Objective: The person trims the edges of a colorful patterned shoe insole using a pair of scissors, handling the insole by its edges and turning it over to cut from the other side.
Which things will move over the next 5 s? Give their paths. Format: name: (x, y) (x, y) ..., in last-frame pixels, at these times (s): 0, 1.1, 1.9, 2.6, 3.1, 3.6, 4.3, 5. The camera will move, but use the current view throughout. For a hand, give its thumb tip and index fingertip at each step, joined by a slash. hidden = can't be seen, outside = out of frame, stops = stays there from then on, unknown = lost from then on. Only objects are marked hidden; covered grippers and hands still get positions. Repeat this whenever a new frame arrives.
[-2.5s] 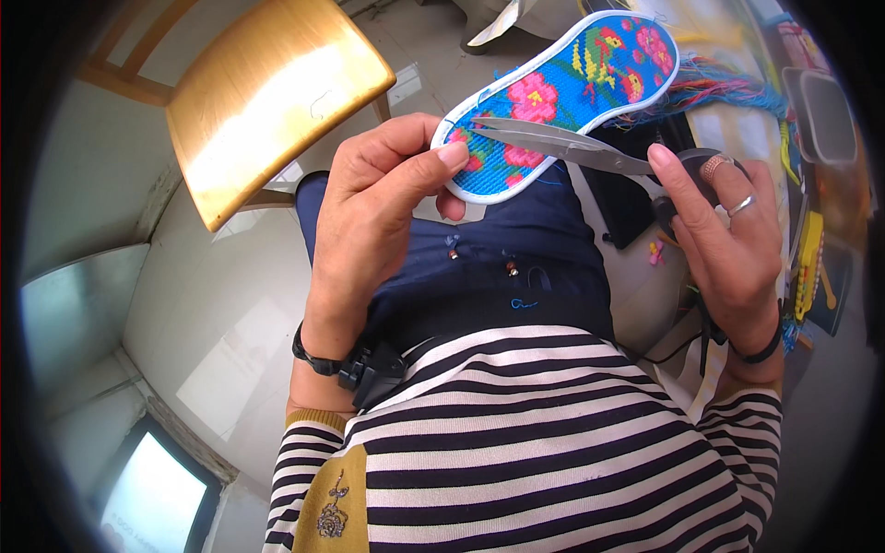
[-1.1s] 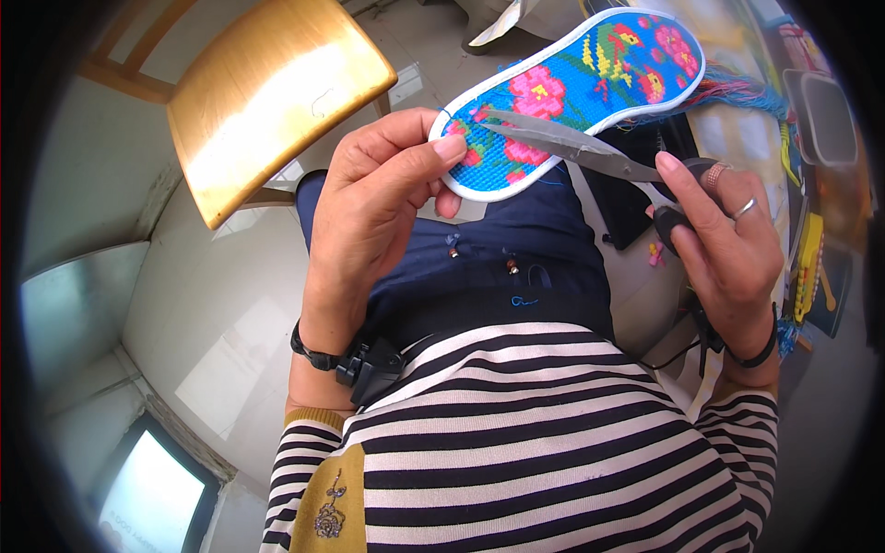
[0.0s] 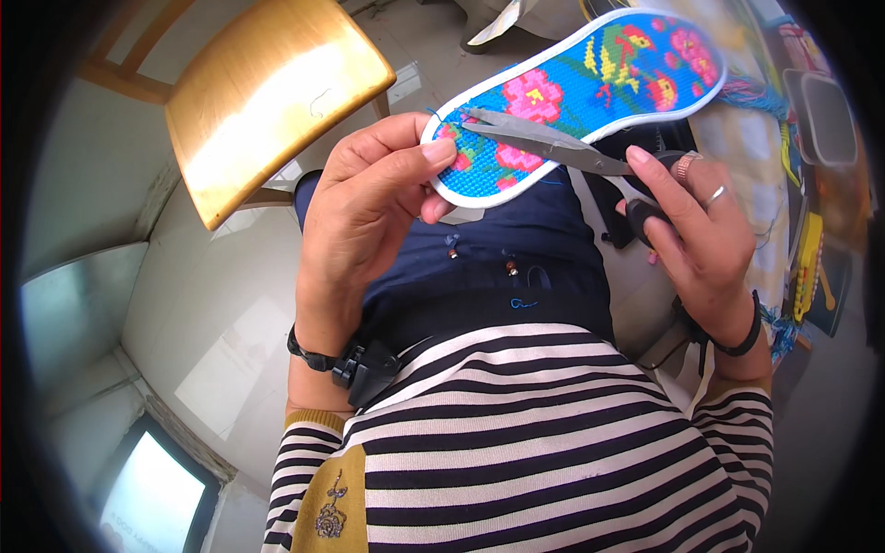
blue floral embroidered insole: (573, 94) (564, 86) (562, 96) (554, 89) (561, 97) (560, 95) (560, 70) (569, 55)
black-handled scissors: (608, 165) (657, 129) (625, 180) (623, 176) (626, 175) (619, 176) (633, 150) (652, 48)
left hand: (438, 139)/(459, 150) (442, 136)/(468, 145) (457, 148)/(474, 153) (440, 142)/(460, 140) (445, 145)/(463, 143) (450, 148)/(468, 148) (429, 140)/(447, 139) (497, 166)/(513, 157)
right hand: (653, 221)/(632, 159) (698, 206)/(688, 133) (678, 232)/(657, 172) (675, 234)/(656, 169) (681, 229)/(661, 165) (673, 224)/(654, 165) (670, 215)/(658, 147) (604, 81)/(633, 31)

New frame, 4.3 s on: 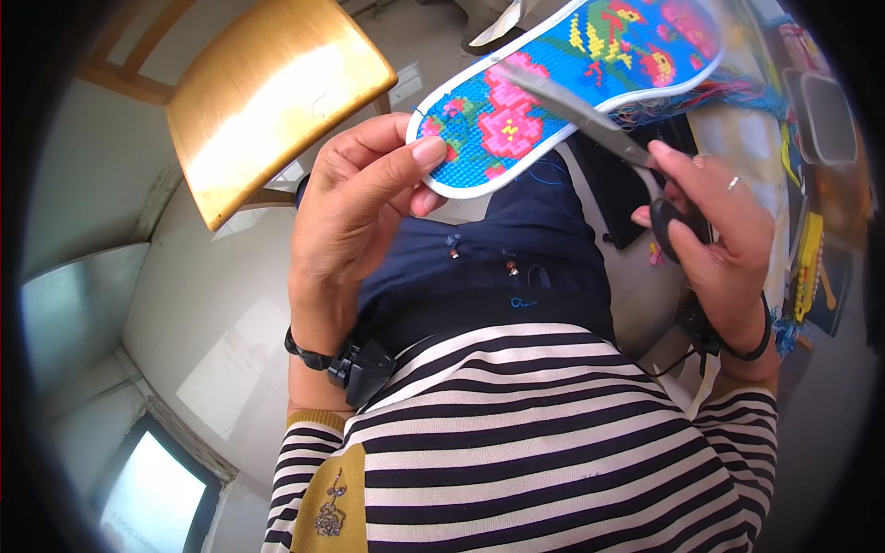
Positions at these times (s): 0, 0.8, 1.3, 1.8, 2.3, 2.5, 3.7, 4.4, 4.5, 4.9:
blue floral embroidered insole: (561, 72) (570, 57) (558, 55) (600, 45) (584, 53) (591, 51) (572, 52) (563, 58) (564, 58) (582, 79)
black-handled scissors: (633, 151) (652, 50) (642, 41) (682, 48) (668, 43) (678, 47) (664, 39) (641, 38) (641, 37) (615, 25)
left hand: (432, 142)/(449, 140) (499, 167)/(515, 158) (497, 147)/(501, 132) (407, 121)/(409, 109) (490, 151)/(485, 149) (456, 140)/(453, 138) (481, 149)/(476, 138) (473, 136)/(483, 153) (472, 135)/(484, 152) (501, 153)/(503, 131)
right hand: (671, 215)/(658, 147) (605, 83)/(634, 33) (578, 76)/(633, 17) (631, 68)/(678, 32) (608, 72)/(668, 27) (617, 75)/(672, 32) (602, 73)/(659, 24) (589, 71)/(625, 18) (588, 70)/(627, 18) (600, 62)/(585, 31)

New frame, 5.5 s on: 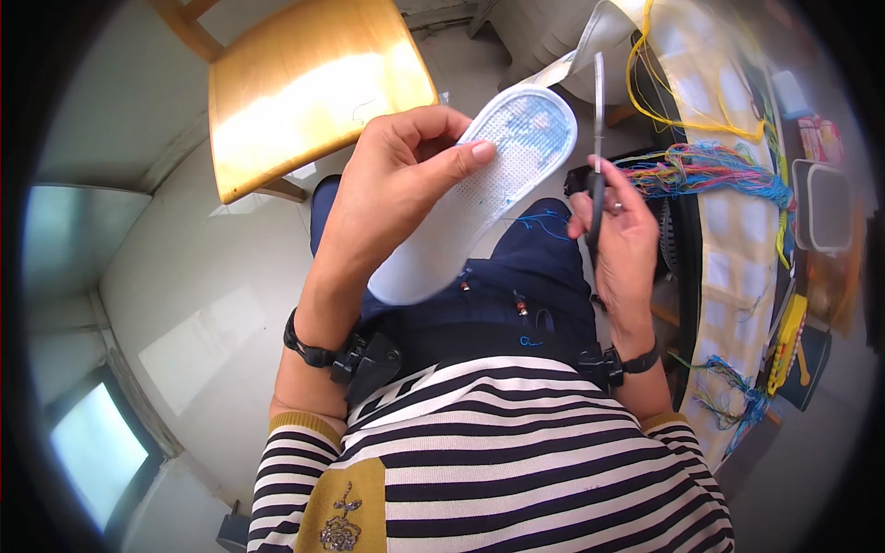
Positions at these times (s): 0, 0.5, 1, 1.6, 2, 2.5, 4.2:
blue floral embroidered insole: (473, 198) (507, 225) (509, 232) (493, 222) (485, 218) (488, 220) (569, 145)
black-handled scissors: (597, 155) (624, 138) (595, 132) (601, 135) (633, 208) (634, 212) (524, 215)
left hand: (496, 150)/(488, 147) (535, 188)/(540, 174) (533, 173)/(553, 162) (526, 160)/(525, 157) (517, 152)/(517, 140) (518, 157)/(522, 143) (491, 166)/(516, 205)
right hand: (573, 204)/(588, 161) (596, 181)/(622, 117) (599, 179)/(587, 143) (585, 185)/(606, 136) (646, 275)/(653, 214) (654, 276)/(654, 219) (583, 229)/(595, 186)

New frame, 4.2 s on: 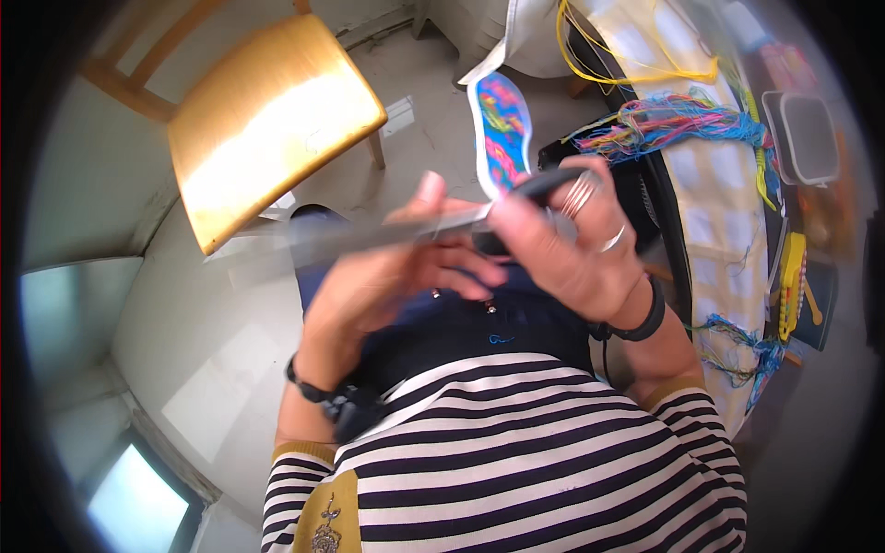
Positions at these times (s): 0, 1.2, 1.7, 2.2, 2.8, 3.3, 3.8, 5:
blue floral embroidered insole: (502, 135) (564, 123) (530, 126) (543, 116) (515, 115) (425, 52) (391, 41) (577, 111)
black-handled scissors: (456, 221) (624, 99) (605, 81) (619, 83) (584, 86) (778, 220) (816, 289) (630, 249)
left hand: (423, 176)/(462, 207) (396, 172)/(393, 169) (497, 247)/(506, 233) (425, 231)/(424, 227) (495, 208)/(510, 211) (420, 189)/(433, 176) (379, 157)/(388, 144) (520, 212)/(532, 204)
right hand: (528, 221)/(518, 178) (592, 131)/(621, 89) (567, 111)/(605, 67) (591, 98)/(627, 61) (561, 94)/(609, 48) (752, 207)/(809, 187) (801, 301)/(825, 282) (654, 295)/(664, 247)

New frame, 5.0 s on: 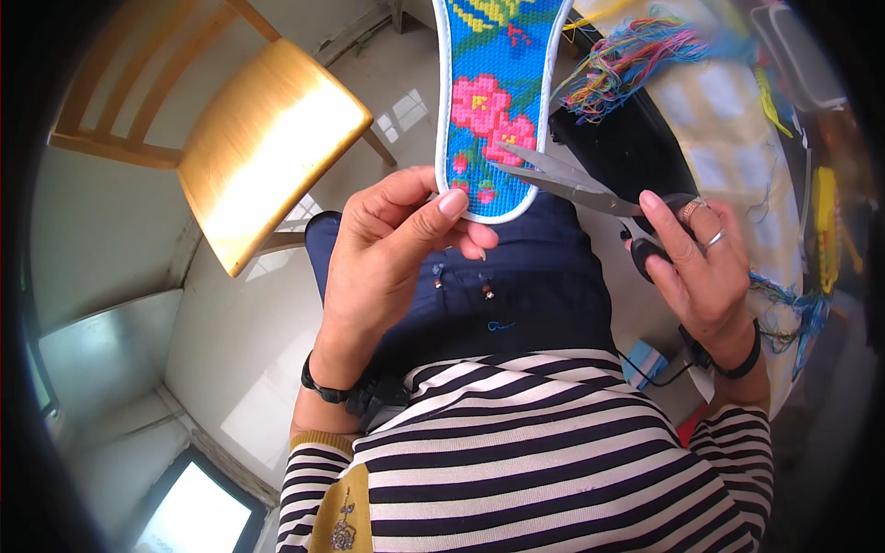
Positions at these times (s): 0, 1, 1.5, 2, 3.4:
blue floral embroidered insole: (495, 66) (462, 73) (450, 74) (445, 69) (435, 77)
black-handled scissors: (615, 206) (594, 206) (596, 203) (601, 200) (506, 71)
left hand: (456, 193)/(477, 180) (442, 196)/(458, 175) (432, 194)/(453, 171) (427, 188)/(451, 167) (425, 177)/(422, 171)
right hand: (658, 255)/(650, 198) (651, 258)/(624, 197) (658, 257)/(626, 193) (651, 252)/(625, 186) (472, 119)/(499, 27)

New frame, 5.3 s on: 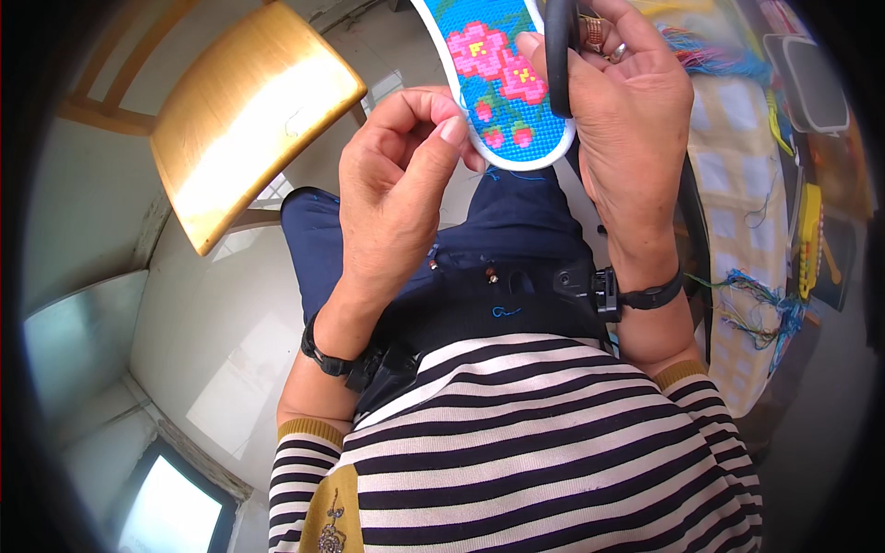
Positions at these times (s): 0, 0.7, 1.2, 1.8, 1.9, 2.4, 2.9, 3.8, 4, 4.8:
blue floral embroidered insole: hidden (424, 34) (423, 35) (306, 54) (322, 48) (331, 53) (338, 42) (311, 40) (315, 42) (307, 34)
black-handled scissors: hidden (530, 19) (525, 24) (587, 152) (584, 154) (582, 144) (593, 143) (564, 146) (563, 136) (560, 129)
left hand: (458, 122)/(468, 114) (484, 126)/(510, 128) (469, 106)/(498, 111) (379, 99)/(420, 104) (390, 102)/(436, 103) (415, 106)/(460, 105) (419, 103)/(465, 103) (424, 97)/(460, 102) (438, 101)/(471, 106) (422, 80)/(465, 91)

